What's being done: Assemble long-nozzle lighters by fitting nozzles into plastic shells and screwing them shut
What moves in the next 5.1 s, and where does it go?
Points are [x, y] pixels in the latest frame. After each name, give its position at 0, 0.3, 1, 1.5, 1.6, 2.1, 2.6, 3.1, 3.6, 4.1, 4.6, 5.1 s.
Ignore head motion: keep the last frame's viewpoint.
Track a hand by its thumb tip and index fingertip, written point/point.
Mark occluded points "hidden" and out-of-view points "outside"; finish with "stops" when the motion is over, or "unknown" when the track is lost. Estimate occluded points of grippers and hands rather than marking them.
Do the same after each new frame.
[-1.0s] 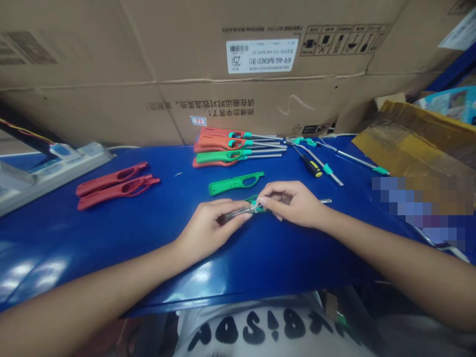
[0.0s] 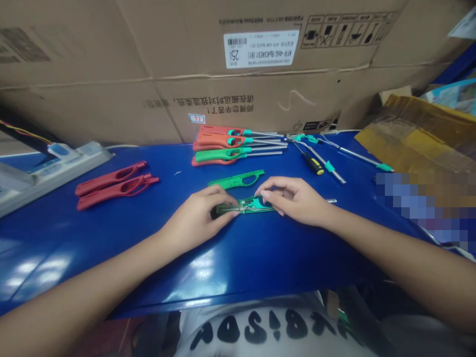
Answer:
green plastic shell half: [235, 181] [235, 181] [235, 181] [235, 181] [235, 181] [235, 181] [235, 181] [235, 181] [235, 181] [238, 180] [249, 181] [250, 182]
left hand: [237, 214]/[240, 209] [235, 211]/[238, 208] [233, 211]/[238, 206] [234, 212]/[238, 206] [233, 211]/[237, 206] [233, 211]/[238, 207] [232, 207]/[238, 207] [233, 210]/[237, 205] [231, 209]/[237, 206] [233, 204]/[236, 201] [238, 212]/[243, 205] [238, 209]/[243, 202]
right hand: [261, 194]/[258, 198] [261, 195]/[258, 198] [261, 197]/[257, 200] [262, 224]/[244, 209] [262, 226]/[243, 209] [265, 226]/[244, 210] [265, 227]/[244, 209] [263, 224]/[243, 202] [263, 221]/[246, 205] [270, 189]/[256, 181] [267, 199]/[259, 188] [265, 210]/[257, 199]

